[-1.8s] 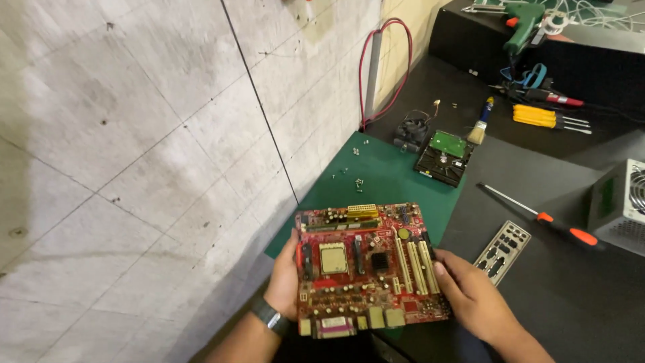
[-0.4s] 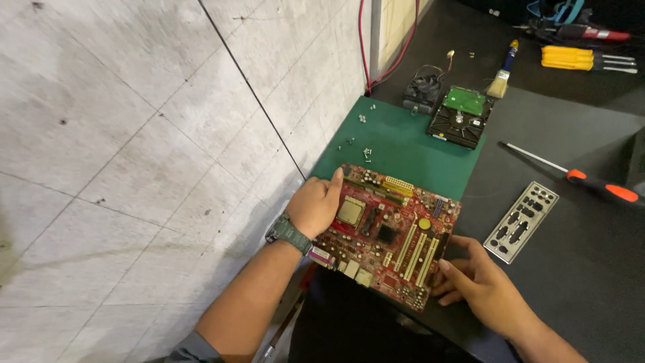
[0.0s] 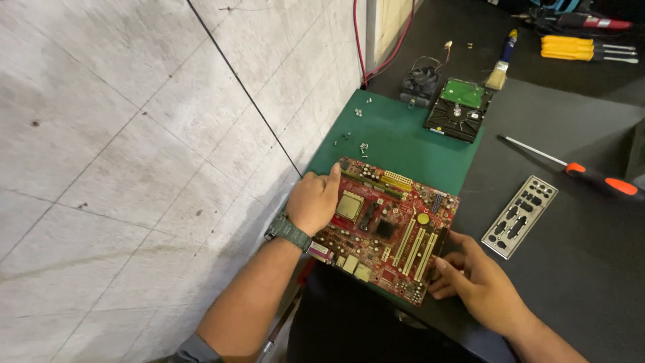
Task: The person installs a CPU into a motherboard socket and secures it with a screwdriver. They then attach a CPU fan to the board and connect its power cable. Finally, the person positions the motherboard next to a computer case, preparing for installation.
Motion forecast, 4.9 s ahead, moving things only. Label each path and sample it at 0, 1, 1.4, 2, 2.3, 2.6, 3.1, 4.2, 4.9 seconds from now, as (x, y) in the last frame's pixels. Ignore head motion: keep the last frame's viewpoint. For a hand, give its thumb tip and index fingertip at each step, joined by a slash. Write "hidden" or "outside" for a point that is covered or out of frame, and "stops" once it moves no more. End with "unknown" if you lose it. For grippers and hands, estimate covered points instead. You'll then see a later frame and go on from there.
black CPU fan with heatsink: (418, 86) (418, 86) (418, 86) (418, 86) (418, 86) (418, 86) (429, 73) (395, 236) (369, 252)
left hand: (338, 167)/(326, 209) (397, 203)/(402, 205) (421, 223)/(420, 224) (417, 227)/(422, 225) (414, 231)/(421, 227) (417, 226)/(426, 223) (447, 82)/(404, 58) (391, 278)/(388, 182) (350, 281)/(357, 205)
right hand: (439, 261)/(446, 231) (450, 259)/(449, 240) (447, 259)/(447, 244) (447, 259)/(449, 246) (448, 258)/(448, 245) (450, 255)/(455, 254) (457, 249)/(474, 275) (440, 273)/(442, 227) (399, 274)/(396, 255)

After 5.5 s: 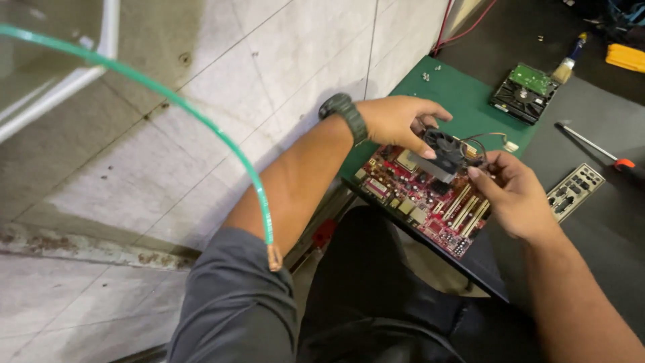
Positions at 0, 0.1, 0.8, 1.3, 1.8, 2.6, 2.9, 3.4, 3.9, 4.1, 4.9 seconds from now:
black CPU fan with heatsink: (444, 153) (437, 149) (423, 150) (420, 148) (420, 149) (423, 146) (422, 146) (424, 151) (424, 152) (424, 153) (417, 155)
left hand: (432, 157)/(450, 118) (426, 155)/(446, 117) (400, 156)/(426, 126) (404, 155)/(412, 140) (406, 151)/(408, 140) (401, 153)/(400, 141) (374, 176)/(375, 164) (361, 192)/(362, 178) (385, 160)/(388, 144) (398, 161)/(403, 144) (392, 165)/(419, 137)
right hand: (472, 169)/(471, 168) (464, 166)/(468, 169) (445, 168)/(448, 168) (441, 161)/(450, 160) (443, 159)/(451, 162) (440, 155)/(448, 156) (440, 157)/(447, 158) (446, 161)/(452, 160) (447, 160)/(455, 157) (443, 163)/(450, 161) (437, 170)/(441, 167)

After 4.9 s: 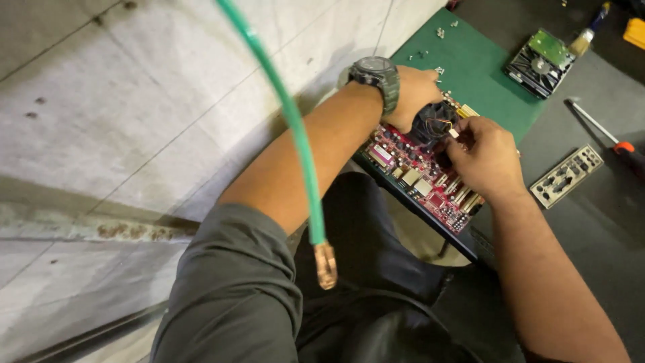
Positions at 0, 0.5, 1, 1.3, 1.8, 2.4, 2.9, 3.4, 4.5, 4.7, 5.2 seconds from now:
black CPU fan with heatsink: (433, 123) (430, 119) (429, 116) (435, 117) (431, 117) (427, 117) (425, 116) (438, 125) (447, 120) (446, 120) (440, 108)
left hand: (405, 132)/(438, 102) (405, 126)/(428, 107) (401, 122)/(437, 92) (406, 124)/(442, 94) (405, 124)/(439, 93) (404, 120)/(429, 92) (405, 120)/(430, 89) (435, 143)/(460, 110) (435, 137)/(444, 125) (432, 137)/(450, 118) (422, 77)/(427, 71)
right hand: (453, 142)/(457, 138) (443, 143)/(451, 126) (451, 133)/(450, 126) (458, 143)/(455, 139) (450, 139)/(457, 138) (453, 141)/(454, 135) (450, 139)/(461, 144) (448, 138)/(448, 137) (464, 138)/(462, 136) (459, 140)/(461, 126) (457, 136)/(456, 126)

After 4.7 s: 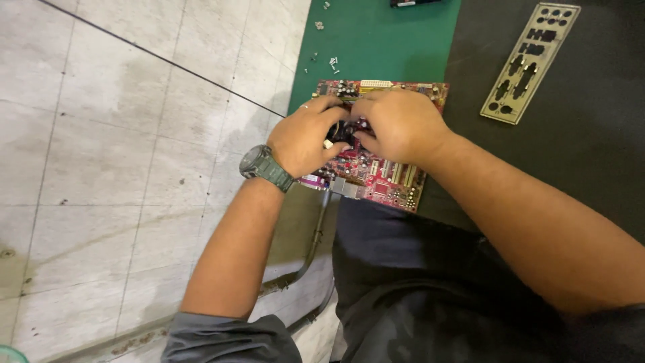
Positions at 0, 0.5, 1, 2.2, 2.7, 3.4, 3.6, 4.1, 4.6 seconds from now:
black CPU fan with heatsink: (342, 127) (325, 124) stops
left hand: (344, 146)/(348, 119) (293, 115)/(302, 100) (308, 118)/(310, 129) (307, 123)/(309, 132) (309, 118)/(301, 131) (310, 141)/(310, 127) (315, 135)/(311, 129) (318, 130)/(312, 129) (316, 127)/(309, 130)
right hand: (360, 138)/(360, 121) (357, 135)/(355, 124) (360, 136)/(357, 125) (360, 139)/(366, 131) (357, 134)/(374, 136) (356, 142)/(358, 121) (365, 132)/(369, 131) (359, 133)/(359, 124) (358, 140)/(366, 128)

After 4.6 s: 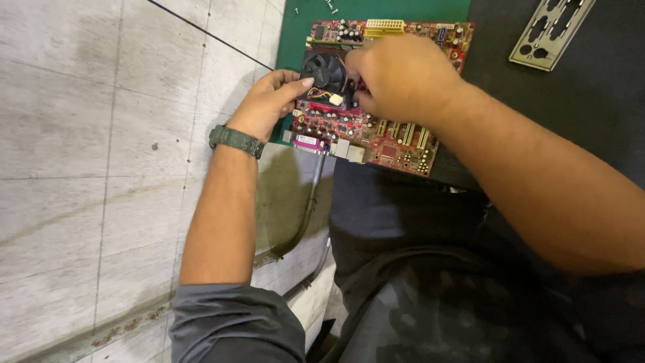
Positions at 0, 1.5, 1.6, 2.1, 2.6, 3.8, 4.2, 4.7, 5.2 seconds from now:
left hand: (310, 80)/(302, 84) (304, 74)/(283, 90) (303, 75)/(287, 89) (302, 76)/(292, 88) (299, 81)/(299, 82) (294, 74)/(291, 87) (298, 69)/(274, 91) (299, 74)/(300, 94) (306, 92)/(313, 78)
right hand: (360, 95)/(369, 80) (354, 59)/(373, 73) (355, 59)/(370, 71) (341, 96)/(348, 92) (369, 72)/(363, 62) (377, 89)/(380, 94) (361, 90)/(376, 87) (359, 93)/(367, 87) (365, 87)/(370, 78)

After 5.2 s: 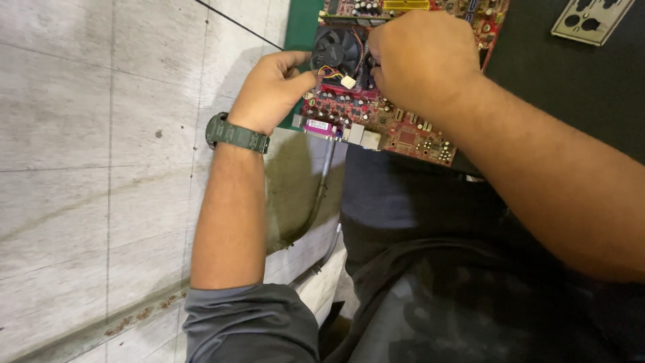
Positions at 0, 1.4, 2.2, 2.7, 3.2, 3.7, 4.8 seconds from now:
black CPU fan with heatsink: (338, 54) (356, 71) (359, 72) (350, 70) (339, 52) (341, 52) (344, 55)
left hand: (318, 74)/(326, 59) (355, 55)/(363, 57) (342, 51)/(354, 54) (360, 49)/(367, 55) (286, 50)/(291, 36) (312, 64)/(318, 50) (315, 66)/(318, 54)
right hand: (383, 67)/(388, 58) (403, 30)/(403, 31) (394, 39)/(393, 52) (410, 30)/(420, 32) (378, 105)/(368, 56) (365, 71)/(384, 61) (380, 32)/(407, 57)

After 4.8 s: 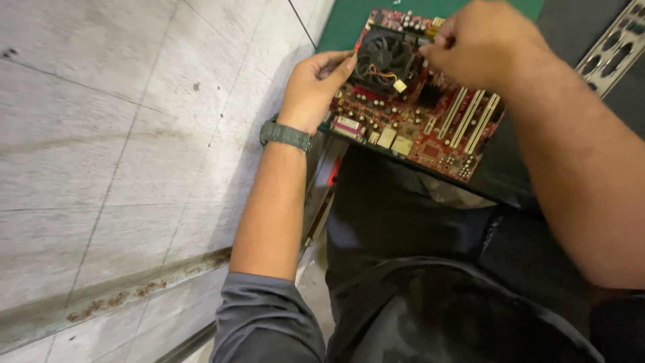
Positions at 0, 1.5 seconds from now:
right hand: (424, 46)/(442, 75) (410, 116)/(416, 106)

